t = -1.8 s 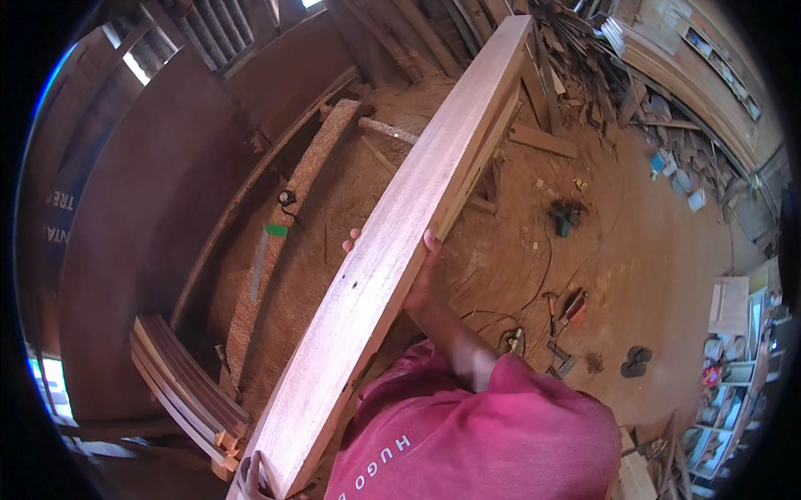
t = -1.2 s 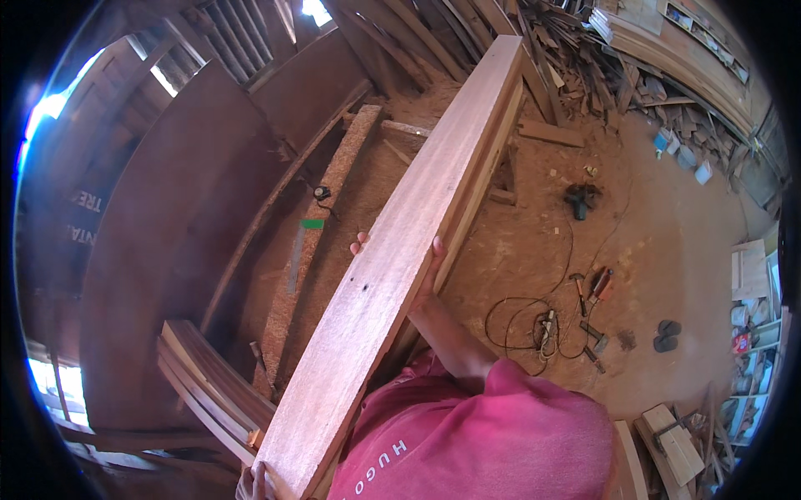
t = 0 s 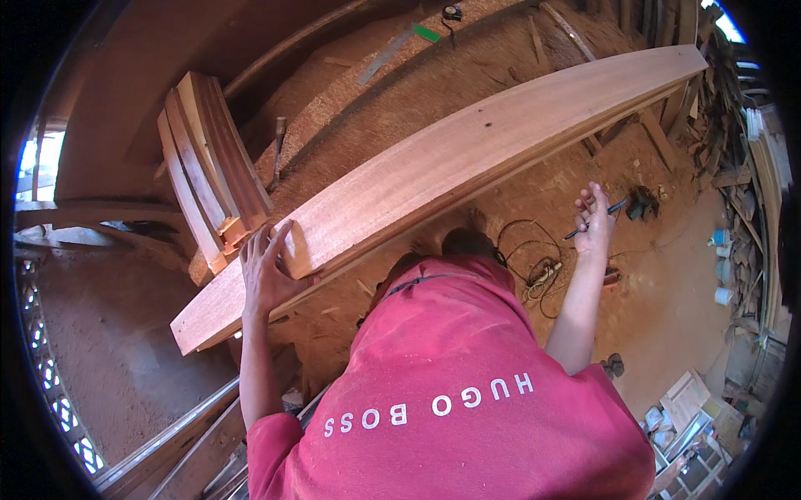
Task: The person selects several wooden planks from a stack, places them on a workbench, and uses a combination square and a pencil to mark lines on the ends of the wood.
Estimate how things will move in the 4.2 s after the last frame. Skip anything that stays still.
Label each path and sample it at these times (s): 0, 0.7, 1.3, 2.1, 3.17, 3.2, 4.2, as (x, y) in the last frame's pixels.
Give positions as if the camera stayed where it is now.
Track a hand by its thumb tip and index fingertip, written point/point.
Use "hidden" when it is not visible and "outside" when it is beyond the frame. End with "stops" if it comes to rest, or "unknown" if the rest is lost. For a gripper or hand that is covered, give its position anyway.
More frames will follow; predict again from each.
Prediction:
long pale wooden plank: (432, 162) (431, 168) (472, 122) (472, 122) (472, 122) (472, 122) (686, 64)
black marking pen: (596, 219) (580, 206) (590, 231) (597, 250) (701, 130) (701, 122) (694, 76)
left hand: (313, 280)/(289, 223) (312, 281)/(295, 224) (436, 276)/(406, 192) (641, 163)/(624, 121) (688, 81)/(684, 47) (686, 79)/(683, 45) (679, 74)/(664, 40)
right hand: (598, 187)/(593, 186) (576, 171)/(573, 171) (539, 241)/(542, 235) (596, 247)/(595, 249) (697, 118)/(694, 120) (697, 111)/(696, 112) (691, 71)/(688, 65)

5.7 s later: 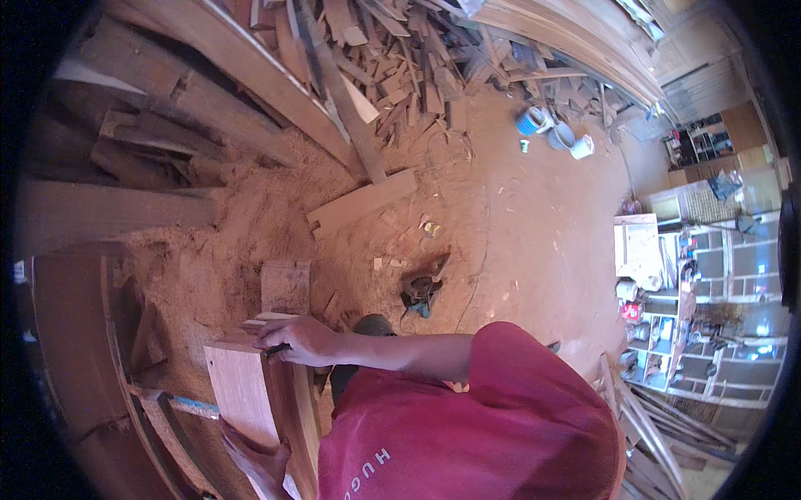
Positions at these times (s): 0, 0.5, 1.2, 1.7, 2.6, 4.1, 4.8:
long pale wooden plank: (278, 481) (266, 491) (238, 492) (221, 434) (227, 426) outside outside
black marking pen: (278, 349) (291, 328) (309, 320) (303, 325) (301, 325) (322, 390) outside
left hand: (284, 438)/(221, 420) (294, 433)/(227, 417) (275, 414)/(255, 426) (278, 444)/(259, 455) (267, 441)/(249, 442) (474, 434)/(474, 423) (453, 443)/(453, 431)
right hand: (277, 361)/(261, 349) (287, 345)/(272, 333) (304, 344)/(283, 342) (305, 357)/(283, 356) (304, 360)/(285, 356) (335, 398)/(327, 392) outside

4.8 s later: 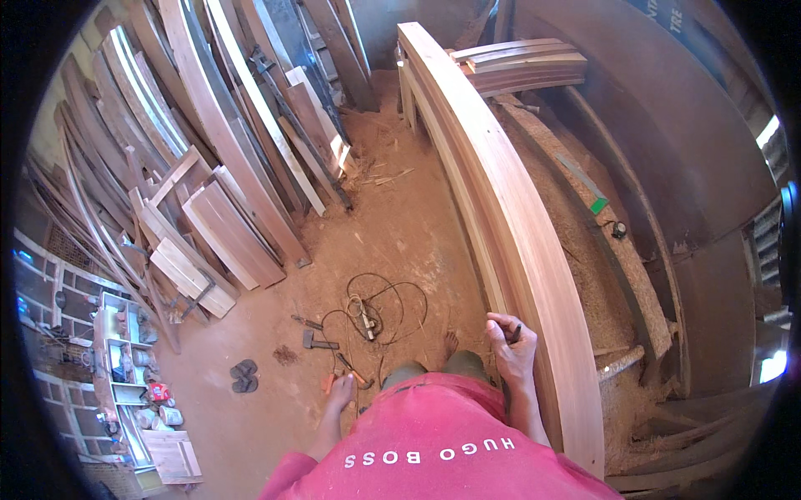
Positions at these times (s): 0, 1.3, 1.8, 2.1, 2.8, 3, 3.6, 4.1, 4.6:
long pale wooden plank: (215, 119) (215, 119) (215, 119) (189, 66) (183, 63) (177, 64) (173, 81) (179, 116) (187, 97)
black marking pen: (514, 334) (366, 140) (345, 85) (363, 83) (320, 108) (305, 105) (281, 113) (308, 128) (309, 127)
left hand: (349, 375)/(351, 383) (309, 249)/(310, 258) (264, 188)/(252, 195) (231, 125)/(205, 131) (216, 97)/(188, 95) (207, 97)/(179, 106) (196, 105)/(187, 111) (188, 111)/(175, 117) (184, 115)/(195, 116)
right hand: (489, 322)/(489, 316) (348, 143)/(352, 148) (333, 90)/(336, 93) (351, 84)/(353, 89) (313, 109)/(314, 113) (296, 108)/(299, 112) (272, 116)/(275, 119) (297, 130)/(301, 133) (298, 129)/(301, 132)

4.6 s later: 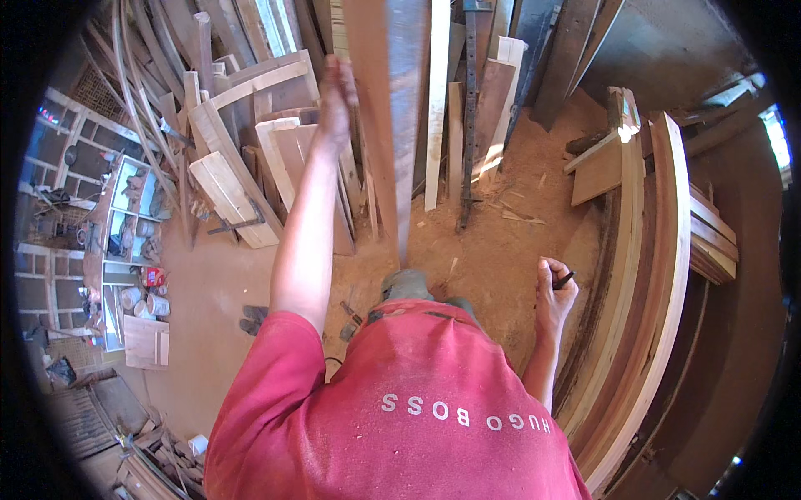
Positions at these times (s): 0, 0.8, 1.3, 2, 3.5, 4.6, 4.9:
long pale wooden plank: (386, 50) (547, 180) (665, 233) (621, 258) (570, 480) outside outside
black marking pen: (561, 282) (627, 247) (632, 262) (637, 281) hidden outside outside
left hand: (339, 60)/(359, 62) (543, 213)/(513, 177) (452, 212)/(471, 203) (373, 247)/(380, 242) (441, 347)/(492, 324) (565, 397)/(611, 404) (619, 367)/(650, 380)
right hand: (543, 262)/(541, 263) (608, 209)/(647, 188) (608, 238)/(660, 223) (608, 241)/(658, 246) (507, 465)/(519, 476) outside outside/(576, 498)

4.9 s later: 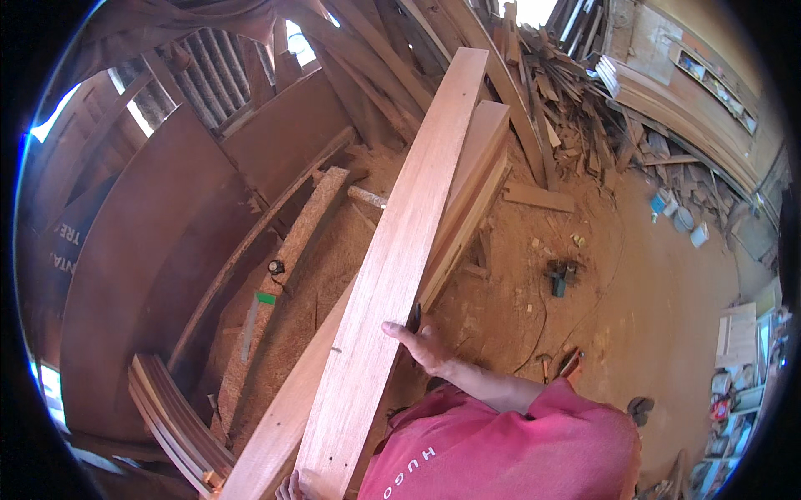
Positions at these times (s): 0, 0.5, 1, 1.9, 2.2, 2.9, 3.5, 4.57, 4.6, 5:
long pale wooden plank: (386, 287) (352, 317) (351, 305) (341, 338) (334, 348) (336, 359) (336, 359) (465, 162) (466, 162) (455, 153)
black marking pen: (414, 317) (384, 340) (372, 335) (418, 335) (402, 336) (478, 358) (554, 331) (543, 151) (540, 141) (518, 125)
left hand: outside/(294, 474) (276, 499)/(240, 461) (262, 484)/(233, 445) (280, 473)/(246, 428) (279, 475)/(247, 430) (242, 444)/(221, 424) (363, 303)/(331, 280) (500, 131)/(473, 104) (500, 131)/(471, 104) (494, 140)/(459, 120)
right hand: (386, 328)/(386, 314) (352, 344)/(361, 328) (340, 336)/(351, 321) (392, 334)/(399, 329) (375, 339)/(393, 325) (467, 356)/(478, 357) (545, 333)/(546, 336) (530, 147)/(530, 146) (527, 138)/(527, 136) (509, 123)/(504, 120)

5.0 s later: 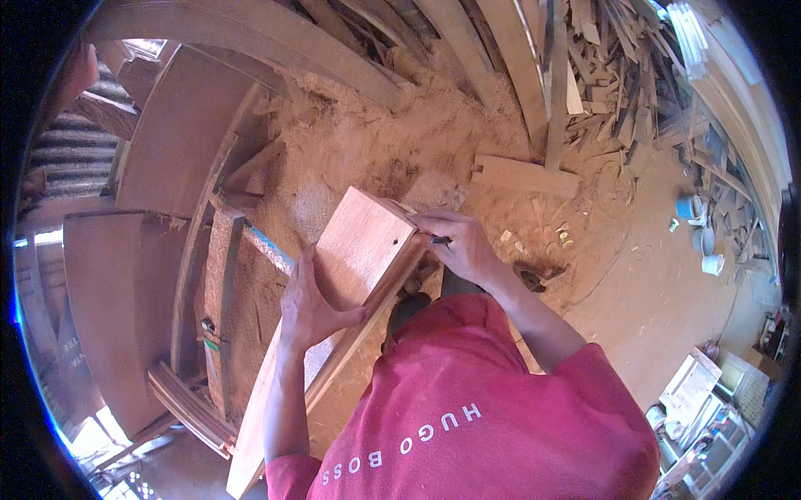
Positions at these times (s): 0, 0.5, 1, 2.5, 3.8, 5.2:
long pale wooden plank: (288, 356) (282, 362) (273, 371) (257, 426) (253, 414) (258, 401)
black marking pen: (439, 240) (432, 256) (437, 244) (403, 205) (423, 206) (445, 216)
left hand: (361, 310)/(308, 244) (359, 320)/(305, 255) (360, 321)/(304, 256) (384, 322)/(319, 274) (372, 321)/(338, 281) (357, 328)/(339, 291)
right hand: (417, 240)/(412, 219) (421, 249)/(408, 228) (420, 245)/(412, 227) (422, 253)/(352, 186) (427, 245)/(381, 186) (426, 231)/(406, 211)

